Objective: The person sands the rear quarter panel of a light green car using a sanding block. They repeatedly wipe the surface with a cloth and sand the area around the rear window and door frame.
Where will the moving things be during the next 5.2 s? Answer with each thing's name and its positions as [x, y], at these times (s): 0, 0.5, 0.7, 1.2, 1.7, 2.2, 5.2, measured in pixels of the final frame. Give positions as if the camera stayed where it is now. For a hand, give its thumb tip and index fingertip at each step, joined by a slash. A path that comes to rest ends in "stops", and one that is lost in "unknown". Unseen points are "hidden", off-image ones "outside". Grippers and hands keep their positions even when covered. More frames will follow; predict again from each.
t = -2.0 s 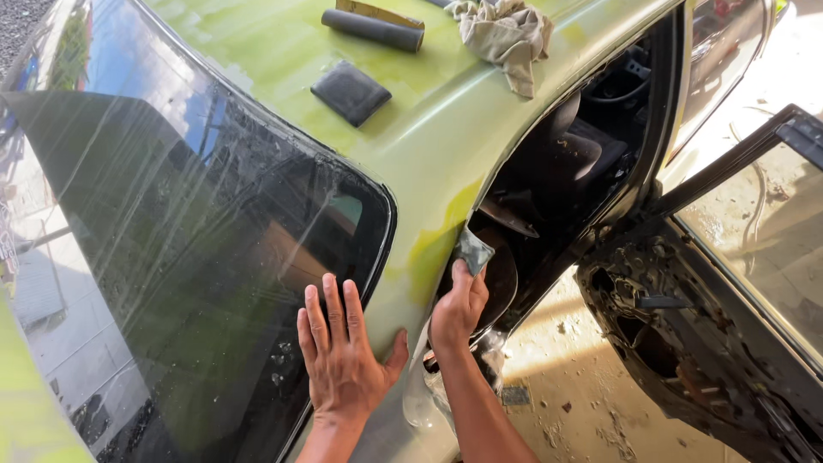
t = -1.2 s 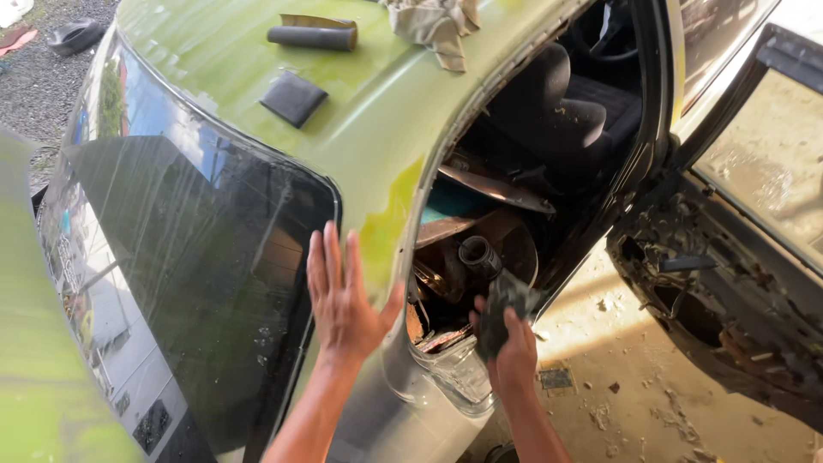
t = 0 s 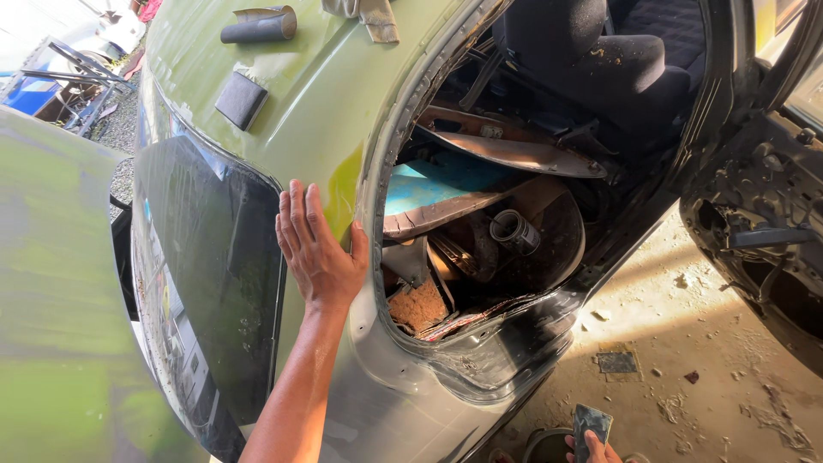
dark sanding block with sandpaper: [592, 431] [584, 420] [581, 422] [575, 424] [465, 327] [362, 157] outside
beige cloth rag: [365, 14] [365, 14] [365, 14] [365, 14] [365, 14] [365, 14] [370, 422]
left hand: [354, 228]/[314, 195] [361, 204]/[314, 194] [363, 196]/[313, 195] [355, 241]/[315, 196] [322, 238]/[311, 200] [307, 241]/[283, 201] [379, 448]/[373, 425]
right hand: [589, 431]/[581, 435] [581, 418]/[575, 429] [579, 420]/[573, 432] [586, 422]/[573, 431] [483, 327]/[462, 324] [354, 181]/[350, 145] outside/[620, 457]

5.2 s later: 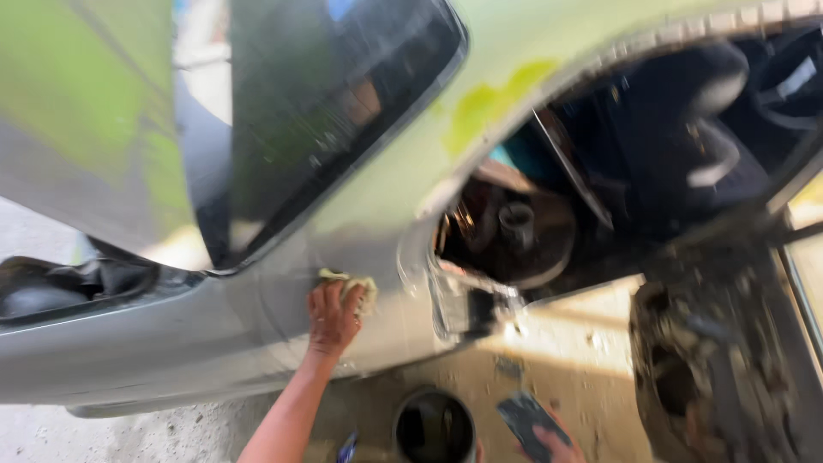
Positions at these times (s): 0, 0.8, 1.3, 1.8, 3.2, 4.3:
dark sanding block with sandpaper: [530, 424] [407, 314] [410, 340] [361, 245] [318, 257] [386, 192]
beige cloth rag: [352, 288] [382, 332] [381, 347] [315, 278] [318, 189] [302, 232]
left hand: [351, 312]/[360, 291] [381, 351]/[377, 326] [371, 343]/[371, 335] [330, 306]/[316, 292] [320, 198]/[317, 187] [305, 245]/[293, 226]
right hand: [532, 429]/[532, 410] [387, 344]/[405, 307] [392, 343]/[412, 319] [341, 256]/[364, 227] [294, 256]/[317, 231] [352, 201]/[387, 172]

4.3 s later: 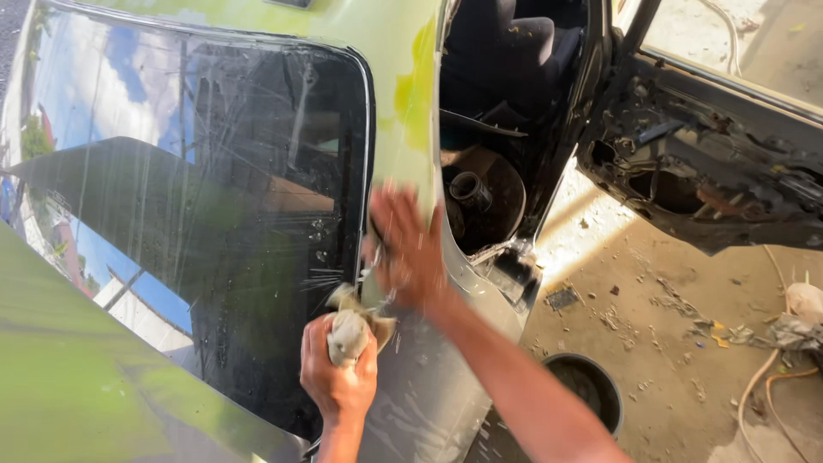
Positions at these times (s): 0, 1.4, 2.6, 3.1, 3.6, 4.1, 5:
dark sanding block with sandpaper: [386, 234] [421, 268] [415, 202] [410, 110] [419, 196] [417, 174] [404, 239]
beige cloth rag: [351, 329] [364, 340] [367, 336] [375, 334] [370, 335] stops
left hand: [367, 335]/[344, 329] [375, 349]/[355, 345] [374, 337]/[361, 339] stops
right hand: [365, 268]/[373, 218] [389, 281]/[424, 243] [401, 232]/[412, 180] [389, 156]/[407, 102] [396, 209]/[419, 159] [393, 206]/[419, 157] [382, 276]/[408, 226]

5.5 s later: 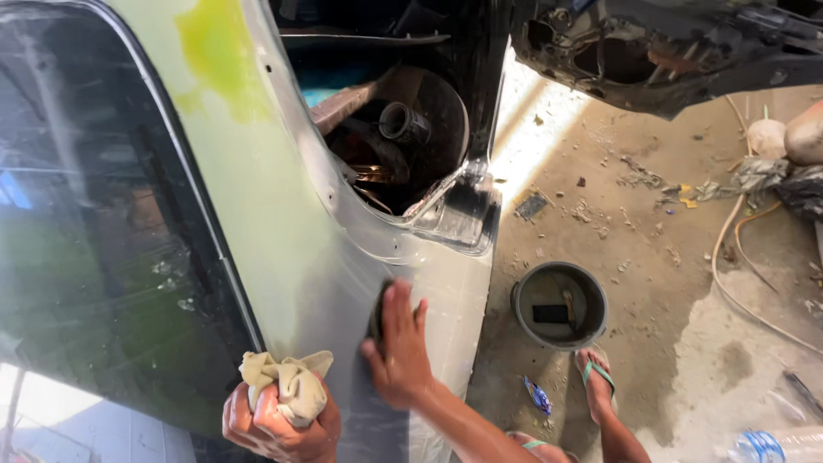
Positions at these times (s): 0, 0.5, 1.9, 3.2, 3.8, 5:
dark sanding block with sandpaper: [387, 316] [350, 347] [331, 433] outside outside [345, 311]
beige cloth rag: [289, 383] [287, 381] [227, 428] [271, 440] [290, 428] [317, 460]
left hand: [302, 376]/[276, 391] [299, 391]/[276, 393] [243, 432]/[225, 433] [297, 446]/[272, 450] [304, 431]/[285, 443] outside
right hand: [368, 338]/[392, 289] [335, 377]/[353, 320] outside/[298, 430] outside/[309, 462] outside/[310, 447] [326, 363]/[338, 312]

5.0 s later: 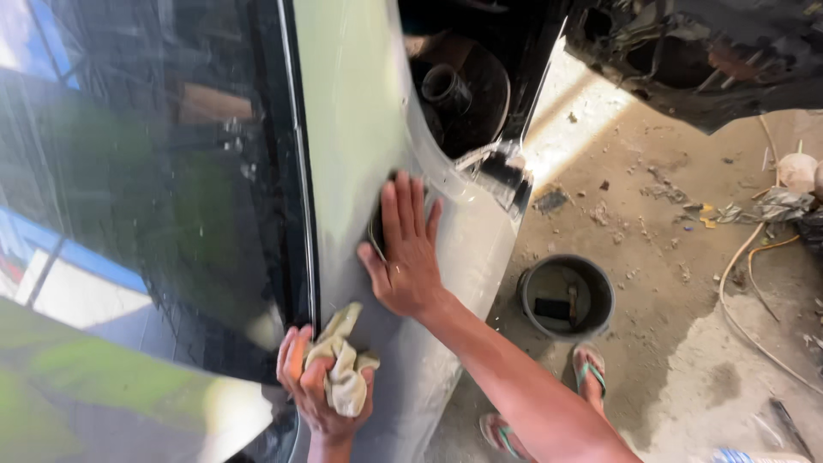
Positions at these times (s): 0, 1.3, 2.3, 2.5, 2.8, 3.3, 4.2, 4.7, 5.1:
dark sanding block with sandpaper: [390, 219] [371, 374] [538, 223] [400, 223] [335, 228] [328, 246] [334, 316] [334, 328] [329, 317]
beige cloth rag: [339, 361] [332, 460] [374, 346] [321, 432] [304, 452] stops
left hand: [366, 373]/[331, 365] outside/[316, 461] [377, 340]/[360, 347] [330, 422]/[306, 439] [312, 441]/outside [316, 434]/outside stops
right hand: [360, 270]/[384, 216] [391, 408]/[364, 378] [541, 241]/[532, 222] [404, 249]/[390, 255] [350, 272]/[326, 277] [342, 288]/[319, 286] [346, 351]/[320, 356] [344, 353]/[320, 362] [340, 348]/[320, 350]

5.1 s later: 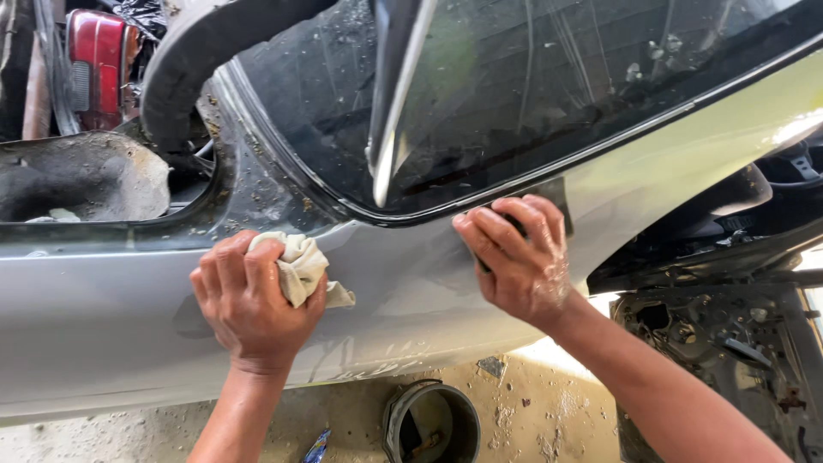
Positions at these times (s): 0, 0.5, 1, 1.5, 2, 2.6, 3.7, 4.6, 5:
dark sanding block with sandpaper: [521, 219] [464, 248] [462, 246] [472, 251] [394, 253] [400, 249] [392, 255] [422, 255] [399, 257]
right hand: [476, 246]/[460, 226] [419, 268]/[422, 239] [429, 251]/[427, 221] [437, 279]/[421, 243] [372, 279]/[356, 237] [379, 276]/[359, 231] [359, 284]/[347, 237] [382, 278]/[370, 240] [367, 274]/[355, 237]

